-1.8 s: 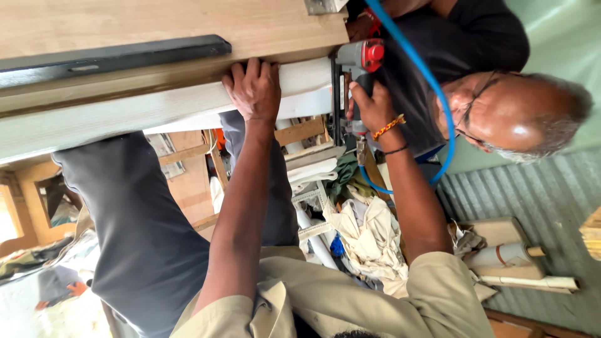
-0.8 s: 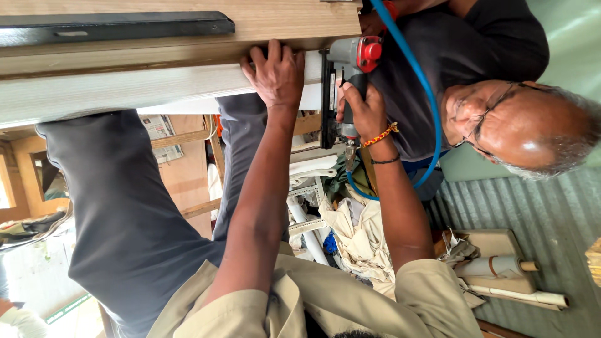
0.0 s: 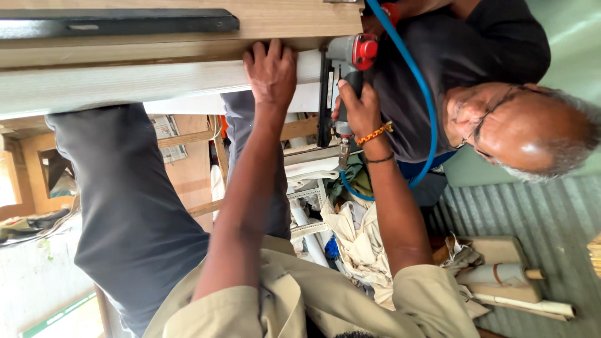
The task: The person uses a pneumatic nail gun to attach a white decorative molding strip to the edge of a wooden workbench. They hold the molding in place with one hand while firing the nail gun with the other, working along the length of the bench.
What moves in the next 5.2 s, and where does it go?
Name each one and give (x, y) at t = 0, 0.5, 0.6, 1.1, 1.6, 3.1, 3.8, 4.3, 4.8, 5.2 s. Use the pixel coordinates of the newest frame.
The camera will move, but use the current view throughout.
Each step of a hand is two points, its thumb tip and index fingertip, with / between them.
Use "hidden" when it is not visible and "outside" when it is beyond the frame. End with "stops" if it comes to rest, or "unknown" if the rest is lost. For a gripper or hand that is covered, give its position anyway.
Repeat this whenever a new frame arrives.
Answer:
red and grey pneumatic nail gun: (346, 71) (330, 73) (329, 73) (331, 78) (320, 81) (318, 85) (316, 93) (317, 86) (310, 76) (306, 74)
left hand: (292, 53)/(285, 54) (285, 56)/(283, 56) (285, 55)/(283, 56) (279, 58)/(277, 57) (266, 64)/(264, 62) (234, 64)/(235, 69) (233, 65)/(230, 63) (272, 59)/(251, 58) (260, 53)/(259, 55) (260, 40)/(265, 45)
right hand: (340, 80)/(339, 87) (324, 84)/(325, 91) (322, 84)/(324, 91) (325, 87)/(326, 91) (316, 92)/(315, 98) (312, 100)/(313, 105) (311, 109)/(311, 113) (310, 99)/(311, 104) (304, 87)/(306, 94) (298, 84)/(301, 92)

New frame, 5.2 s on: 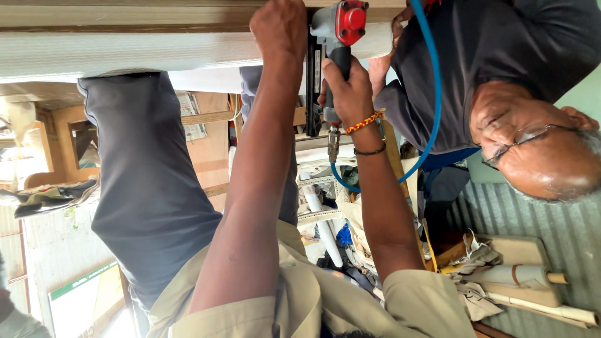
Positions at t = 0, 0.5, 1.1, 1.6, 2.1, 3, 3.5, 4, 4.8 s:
red and grey pneumatic nail gun: (335, 49) (348, 52) (320, 43) (318, 45) (320, 53) (289, 46) (297, 46) (323, 57) (275, 46)
white textured molding strip: (197, 51) (191, 47) (186, 45) (180, 44) (177, 46) (171, 48) (166, 43) (168, 42) (133, 42)
left hand: (287, 13)/(292, 19) (267, 29)/(266, 29) (267, 20)/(267, 24) (261, 26)/(263, 24) (253, 29)/(250, 22) (245, 23)/(246, 26) (242, 27)/(243, 26) (234, 24)/(233, 21) (199, 14)/(199, 23)
right hand: (326, 60)/(328, 69) (337, 60)/(336, 66) (311, 58)/(313, 66) (311, 57)/(312, 65) (312, 66)/(313, 71) (281, 59)/(285, 67) (291, 56)/(293, 65) (316, 70)/(315, 75) (268, 64)/(273, 72)

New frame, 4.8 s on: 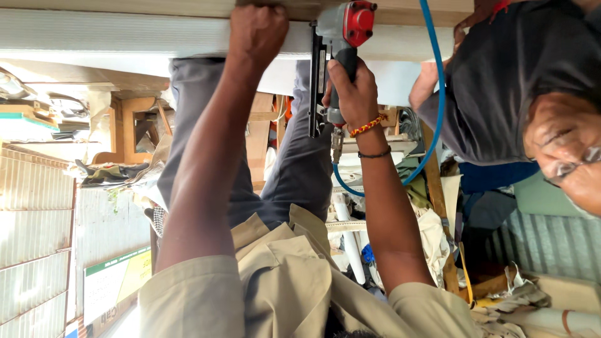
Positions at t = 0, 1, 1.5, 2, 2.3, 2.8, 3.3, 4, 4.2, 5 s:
red and grey pneumatic nail gun: (340, 47) (323, 43) (339, 54) (374, 110) (370, 96) (401, 92) (410, 109) (413, 106) (413, 114) (410, 124)
white textured molding strip: (218, 38) (213, 37) (221, 35) (286, 52) (286, 52) (286, 52) (286, 52) (286, 52) (286, 52) (334, 82)
left hand: (273, 18)/(272, 25) (279, 14)/(278, 18) (279, 16)/(277, 22) (159, 4)/outside outside (197, 6)/outside (214, 28)/outside (251, 30)/outside (252, 34)/(211, 2) (323, 79)/(326, 76)
right hand: (332, 62)/(334, 70) (311, 52)/(317, 64) (331, 64)/(333, 69) (357, 128)/(373, 118) (356, 111)/(373, 104) (385, 105)/(395, 103) (395, 117)/(406, 117) (398, 116)/(410, 115) (398, 122)/(406, 120) (394, 126)/(403, 124)

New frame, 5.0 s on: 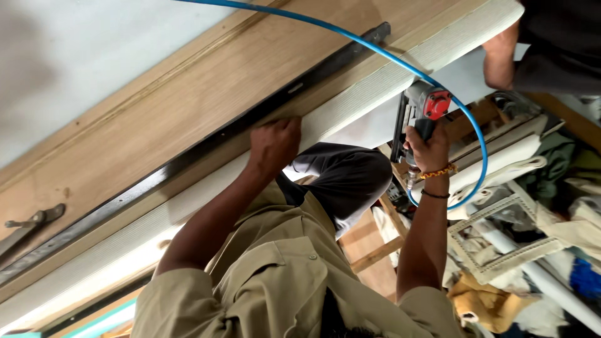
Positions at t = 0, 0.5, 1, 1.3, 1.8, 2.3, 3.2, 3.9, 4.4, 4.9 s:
red and grey pneumatic nail gun: (423, 115) (413, 137) (424, 133) (412, 129) (396, 120) (378, 106) (367, 105) (365, 117) (349, 123) (347, 125)
white textured molding strip: (315, 126) (269, 165) (270, 165) (273, 167) (276, 167) (279, 166) (287, 165) (274, 169) stops
left hand: (295, 129)/(296, 126) (307, 128)/(306, 127) (308, 134)/(307, 134) (309, 131)/(308, 130) (316, 129)/(315, 121) (321, 132)/(330, 111) (327, 130)/(325, 120) (309, 144)/(308, 135) (308, 146)/(306, 143) (308, 149)/(306, 144)
right hand: (407, 127)/(416, 118) (406, 161)/(415, 137) (415, 162)/(423, 140) (406, 159)/(412, 139) (390, 149)/(399, 129) (379, 130)/(382, 118) (364, 128)/(372, 132) (365, 141)/(369, 143) (348, 146)/(352, 146) (345, 147)/(351, 150)

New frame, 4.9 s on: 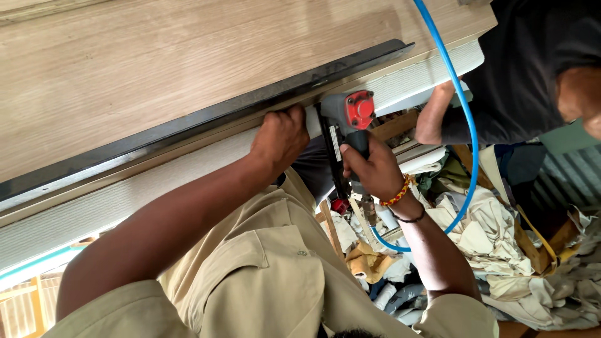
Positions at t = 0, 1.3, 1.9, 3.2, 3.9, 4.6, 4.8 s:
red and grey pneumatic nail gun: (348, 126) (344, 143) (346, 155) (341, 131) (324, 131) (307, 135) (308, 136)
white textured molding strip: (239, 147) (261, 139) (265, 140) (207, 154) (207, 151) (190, 157) (190, 157)
left hand: (291, 136)/(288, 129) (245, 152)/(245, 139) (243, 142)/(242, 143) (263, 136)/(280, 111) (259, 136)/(275, 108) (254, 131)/(251, 129) (255, 132)/(252, 130)
right hand: (344, 148)/(346, 151) (338, 168)/(341, 163) (340, 179)/(343, 176) (335, 158)/(335, 159) (318, 156)/(320, 159) (301, 164)/(303, 165) unknown

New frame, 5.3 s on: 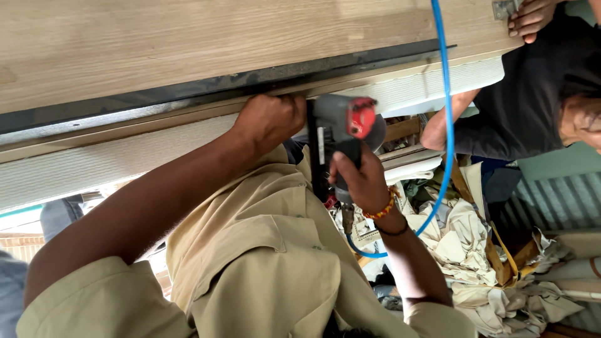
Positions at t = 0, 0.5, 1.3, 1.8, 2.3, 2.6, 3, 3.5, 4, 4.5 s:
red and grey pneumatic nail gun: (342, 130) (377, 179) (301, 74) (298, 58) (306, 96) hidden hidden hidden hidden hidden
white textured molding strip: (224, 129) (277, 127) (279, 128) (279, 128) (279, 128) (243, 134) (250, 131) (246, 138) (243, 139) (238, 138)
left hand: (289, 114)/(287, 110) (244, 155)/(244, 131) (223, 121)/(230, 101) (222, 94)/(223, 70) (244, 119)/(248, 97) (219, 114)/(217, 111) (210, 132)/(211, 130) (213, 131)/(214, 130) (210, 136)/(212, 133) (203, 130)/(204, 131)
right hand: (339, 157)/(340, 155) (372, 203)/(379, 189) (282, 86)/(297, 81) (273, 58)/(296, 53) (265, 100)/(266, 73) (270, 122)/(272, 106) (284, 144)/(285, 136) (262, 123)/(261, 115) (257, 122)/(262, 122) (252, 123)/(254, 118)

